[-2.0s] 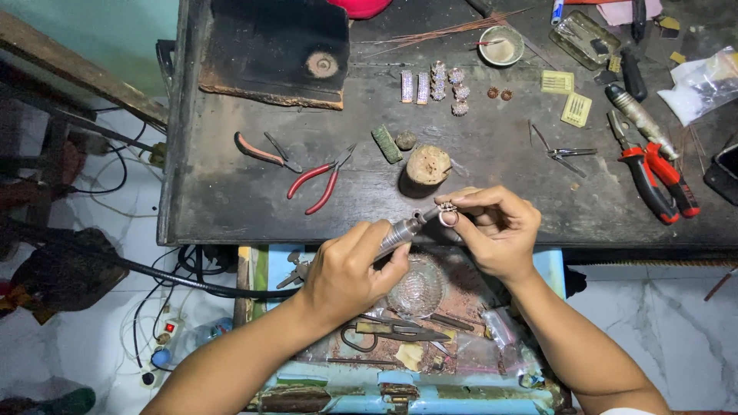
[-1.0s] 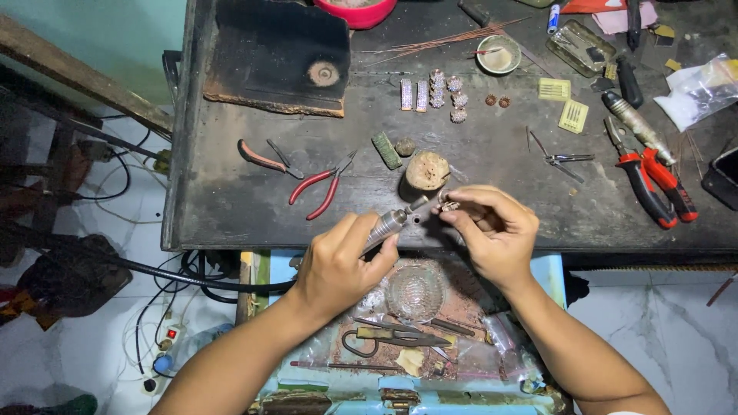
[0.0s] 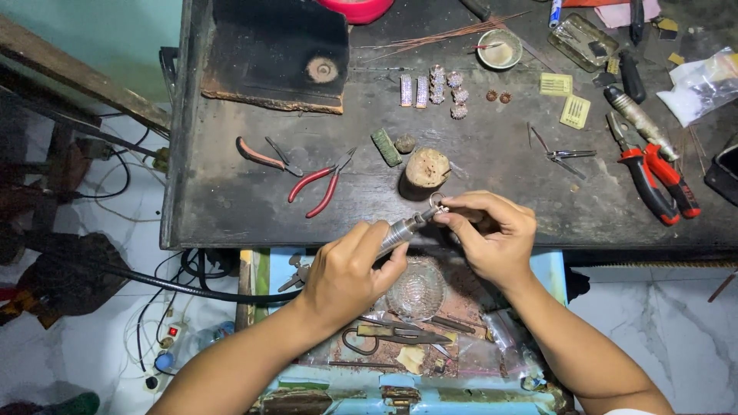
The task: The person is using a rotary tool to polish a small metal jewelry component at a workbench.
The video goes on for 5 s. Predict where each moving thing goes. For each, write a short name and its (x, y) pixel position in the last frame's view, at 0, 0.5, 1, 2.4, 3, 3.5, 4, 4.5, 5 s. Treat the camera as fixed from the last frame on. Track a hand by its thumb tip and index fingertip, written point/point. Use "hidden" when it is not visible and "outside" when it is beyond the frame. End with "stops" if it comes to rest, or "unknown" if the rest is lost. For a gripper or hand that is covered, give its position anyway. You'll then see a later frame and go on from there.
silver rotary tool handpiece with black flex shaft: (395, 234) (391, 230) (391, 229) (391, 230) (389, 228) (382, 227) (391, 231) stops
right hand: (438, 208)/(448, 203) (437, 210)/(445, 206) (434, 210)/(443, 208) (432, 208)/(440, 200) (439, 207)/(442, 200) (431, 217)/(442, 196) stops

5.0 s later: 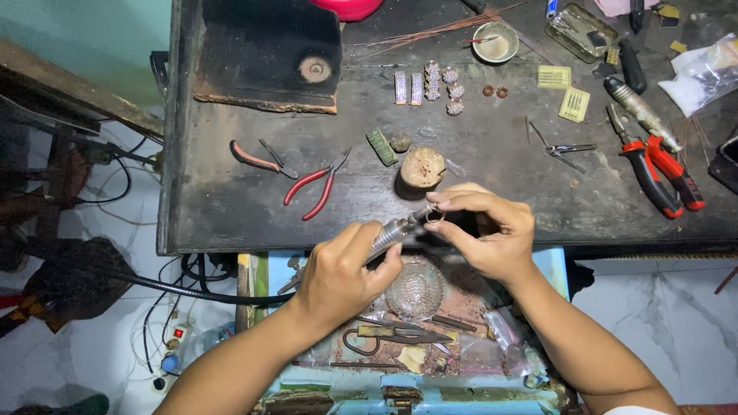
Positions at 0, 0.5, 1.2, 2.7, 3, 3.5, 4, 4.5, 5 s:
silver rotary tool handpiece with black flex shaft: (387, 236) (387, 238) (355, 201) (350, 201) (384, 230) (390, 237) stops
small ornate metal ring: (435, 213) (437, 211) (451, 213) (455, 211) (447, 209) (439, 217) (436, 217) stops
left hand: (395, 245)/(385, 235) (396, 246)/(387, 236) (370, 202)/(361, 199) (367, 200)/(359, 199) (395, 237)/(387, 226) (400, 249)/(387, 232) (398, 249)/(386, 232) (402, 257)/(390, 237) (397, 251)/(388, 238)
right hand: (424, 222)/(440, 210) (425, 218)/(439, 210) (437, 227)/(461, 215) (450, 221)/(462, 202) (445, 216)/(452, 200) (441, 220)/(440, 208) (439, 220)/(438, 208) (441, 219)/(436, 212) (434, 217)/(437, 213)

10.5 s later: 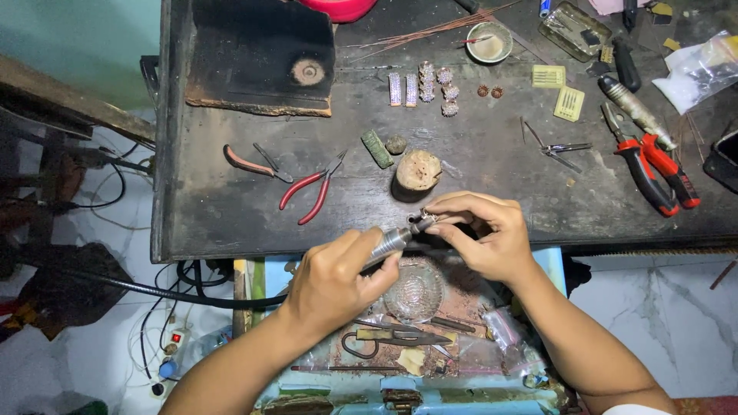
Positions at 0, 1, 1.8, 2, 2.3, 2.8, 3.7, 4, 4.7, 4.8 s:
silver rotary tool handpiece with black flex shaft: (389, 244) (386, 240) (381, 236) (387, 241) (386, 239) (381, 234) (374, 235) (381, 240) (386, 243) (387, 246)
left hand: (396, 255)/(385, 244) (394, 252)/(382, 241) (390, 247)/(379, 237) (394, 253)/(384, 242) (394, 251)/(383, 242) (389, 245)/(378, 236) (385, 241)/(373, 234) (388, 248)/(376, 238) (393, 252)/(381, 242) (396, 256)/(383, 244)
right hand: (430, 222)/(432, 210) (427, 222)/(430, 207) (430, 223)/(432, 207) (430, 223)/(431, 207) (430, 223)/(432, 206) (429, 224)/(432, 207) (427, 225)/(438, 223) stops

